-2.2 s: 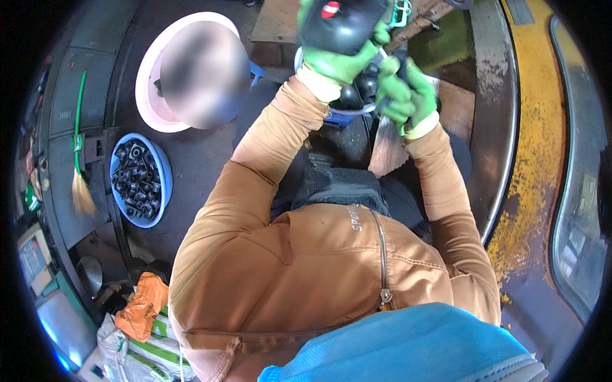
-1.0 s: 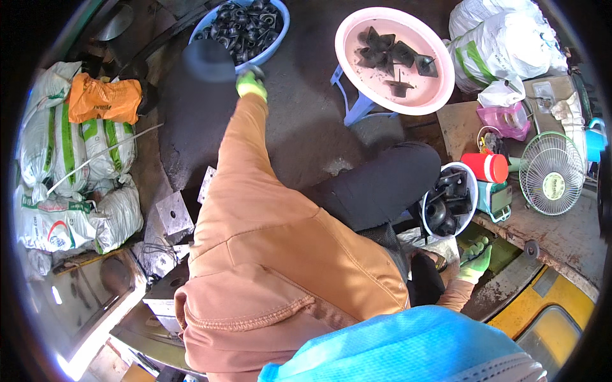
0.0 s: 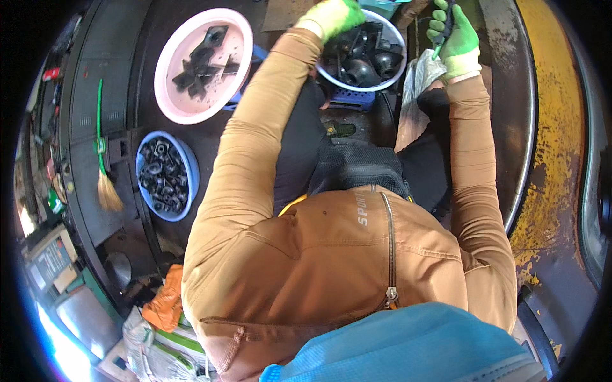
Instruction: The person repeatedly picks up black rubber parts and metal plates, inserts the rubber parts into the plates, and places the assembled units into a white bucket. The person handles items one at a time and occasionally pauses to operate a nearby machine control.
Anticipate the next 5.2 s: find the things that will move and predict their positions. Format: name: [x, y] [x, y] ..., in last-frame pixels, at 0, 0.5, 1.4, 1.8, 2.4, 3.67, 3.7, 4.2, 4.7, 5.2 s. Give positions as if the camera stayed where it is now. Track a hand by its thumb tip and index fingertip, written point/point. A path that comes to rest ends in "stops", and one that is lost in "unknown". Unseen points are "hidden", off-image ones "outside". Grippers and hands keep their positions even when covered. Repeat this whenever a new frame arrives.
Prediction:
black plastic horn with square flange: hidden hidden [382, 3] [412, 23] [400, 63] [399, 49] [398, 49] [410, 29] [413, 33] [404, 66]
left hand: [360, 29]/[359, 23] [388, 53]/[387, 50] [390, 5]/outside [421, 38]/outside [402, 84]/[423, 61] [402, 62]/[415, 39] [401, 65]/[416, 43] [422, 54]/[421, 16] [425, 48]/[416, 13] [406, 94]/[431, 65]
right hand: [457, 9]/[443, 6] [451, 9]/[440, 10] [409, 13]/[392, 17] [393, 36]/[398, 15] [412, 59]/[390, 45] [383, 76]/[380, 48] [383, 80]/[379, 50] [390, 38]/[389, 25] [393, 54]/[395, 34] [401, 78]/[388, 55]

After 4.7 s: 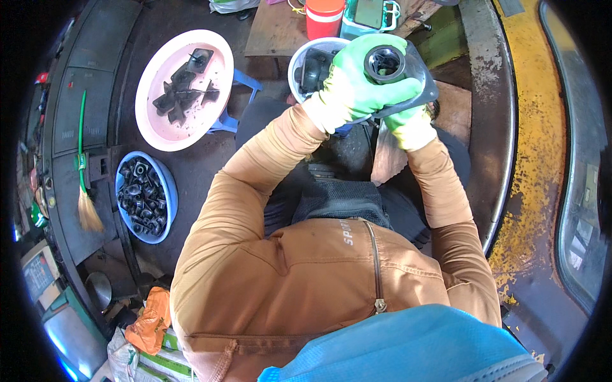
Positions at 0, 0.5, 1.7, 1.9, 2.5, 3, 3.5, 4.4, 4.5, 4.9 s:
black plastic horn with square flange: [397, 74] [385, 114] [373, 45] [365, 46] [367, 39] [377, 66] [386, 95] [354, 64] [357, 68] [361, 84]
trimming knife with black and green handle: hidden hidden hidden hidden [405, 59] hidden hidden [378, 72] [378, 76] hidden
left hand: [407, 89]/[401, 52] [385, 143]/[412, 111] [346, 33]/[365, 27] [360, 55]/[360, 36] [376, 58]/[367, 22] [382, 91]/[386, 49] [390, 119]/[407, 87] [363, 84]/[371, 58] [362, 89]/[372, 62] [368, 103]/[384, 72]
right hand: [374, 92]/[377, 70] [380, 117]/[369, 93] [373, 60]/[389, 47] [365, 57]/[377, 48] [384, 55]/[380, 51] [381, 86]/[378, 63] [376, 104]/[374, 75] [393, 86]/[391, 69] [391, 89]/[390, 77] [379, 98]/[378, 89]

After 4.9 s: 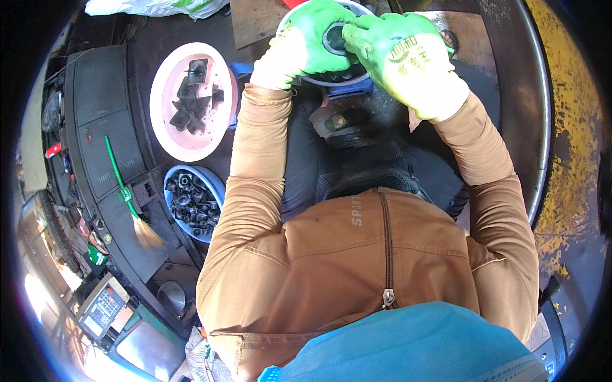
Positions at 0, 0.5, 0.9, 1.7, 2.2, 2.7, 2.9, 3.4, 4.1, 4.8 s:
black plastic horn with square flange: [338, 39] [335, 37] [336, 37] [334, 39] [335, 39] [336, 27] [362, 31] [364, 25] [380, 11] [363, 26]
left hand: [354, 57]/[358, 17] [353, 60]/[355, 16] [359, 61]/[361, 17] [357, 57]/[356, 20] [351, 56]/[351, 20] [350, 47]/[342, 5] [375, 53]/outside [386, 44]/outside [368, 34]/outside [385, 48]/[371, 5]
right hand: [360, 48]/[355, 39] [366, 40]/[358, 32] [364, 41]/[357, 33] [368, 48]/[358, 38] [361, 46]/[349, 31] [367, 44]/[355, 25] [351, 61]/[349, 19] [367, 37]/[363, 3] [359, 33]/outside [369, 60]/[365, 35]

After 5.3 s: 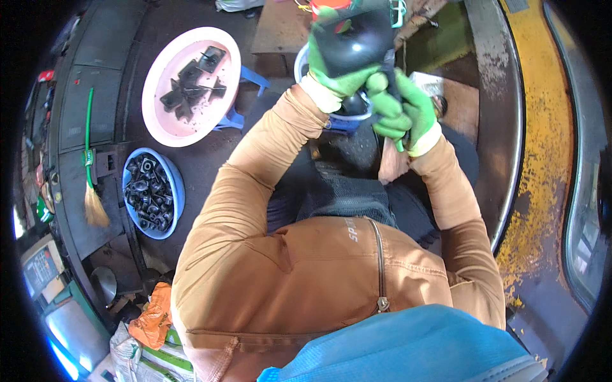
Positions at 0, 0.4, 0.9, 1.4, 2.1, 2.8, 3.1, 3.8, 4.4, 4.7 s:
black plastic horn with square flange: [352, 42] [334, 22] [352, 39] [291, 42] [235, 90] [323, 100] [323, 98] [303, 93] [305, 83] [304, 79]
trimming knife with black and green handle: [392, 88] [411, 79] [413, 67] [381, 67] [352, 81] [356, 135] [355, 132] [323, 80] [324, 72] [321, 70]
left hand: [385, 61]/[391, 37] [360, 34]/[348, 9] [363, 26]/[339, 5] [308, 53]/[250, 14] [258, 93]/[175, 69] [342, 119]/[333, 96] [340, 118]/[328, 100] [307, 106]/[297, 80] [311, 94]/[302, 61] [316, 82]/[305, 57]
right hand: [402, 76]/[382, 90] [423, 58]/[399, 57] [411, 47]/[402, 43] [384, 41]/[371, 40] [345, 55]/[329, 55] [339, 84]/[332, 91] [341, 77]/[330, 83] [334, 98]/[322, 78] [329, 88]/[321, 64] [324, 86]/[321, 65]

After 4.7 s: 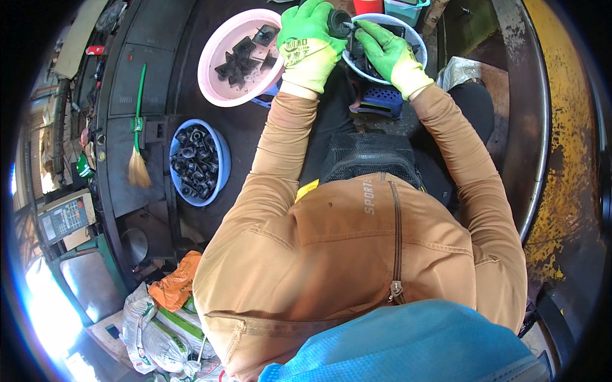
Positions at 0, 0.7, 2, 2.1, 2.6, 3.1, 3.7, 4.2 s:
black plastic horn with square flange: [337, 24] [347, 21] [236, 91] [259, 122] [196, 171] hidden hidden hidden
trimming knife with black and green handle: [355, 28] [373, 72] [431, 44] [438, 49] [451, 60] [438, 46] [458, 30] [461, 35]
left hand: [346, 27]/[335, 7] [347, 25]/[346, 7] [234, 87]/[231, 85] [246, 123]/[251, 119] [200, 168]/[203, 165] [247, 119]/[248, 117] [388, 28]/[384, 29] [392, 25]/[388, 26]
right hand: [357, 39]/[355, 25] [356, 39]/[346, 50] [427, 18]/[416, 24] [434, 23]/[425, 28] [443, 32]/[437, 39] [428, 19]/[421, 25] [465, 13]/[455, 14] [466, 16]/[452, 16]

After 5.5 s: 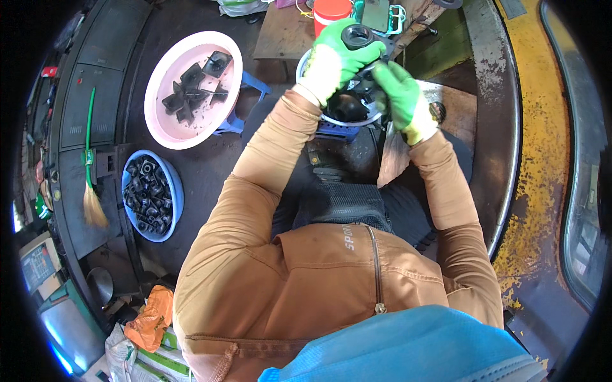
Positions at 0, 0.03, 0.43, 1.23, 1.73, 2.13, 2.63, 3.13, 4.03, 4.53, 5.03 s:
black plastic horn with square flange: [363, 46] [362, 47] [363, 65] [361, 64] [366, 53] [370, 47] [401, 66] [401, 73] [400, 70] [393, 82] [395, 91]
trimming knife with black and green handle: [385, 86] [385, 84] [382, 66] [375, 70] [371, 67] [414, 86] hidden hidden hidden hidden hidden
left hand: [385, 50]/[373, 36] [381, 53]/[368, 35] [367, 81]/[365, 64] [368, 74]/[373, 57] [363, 56]/[368, 37] [379, 51]/[375, 29] [411, 69]/[398, 42] [410, 85]/[405, 53] [412, 82]/[404, 51] [405, 93]/[408, 69] [390, 111]/[415, 77]
right hand: [375, 67]/[370, 64] [387, 63]/[379, 62] [389, 76]/[386, 60] [378, 79]/[379, 66] [369, 71]/[363, 70] [420, 52]/[406, 56] [385, 75]/[391, 54] [380, 91]/[382, 62] [380, 80]/[394, 56] [382, 97]/[380, 75] [385, 97]/[381, 82]

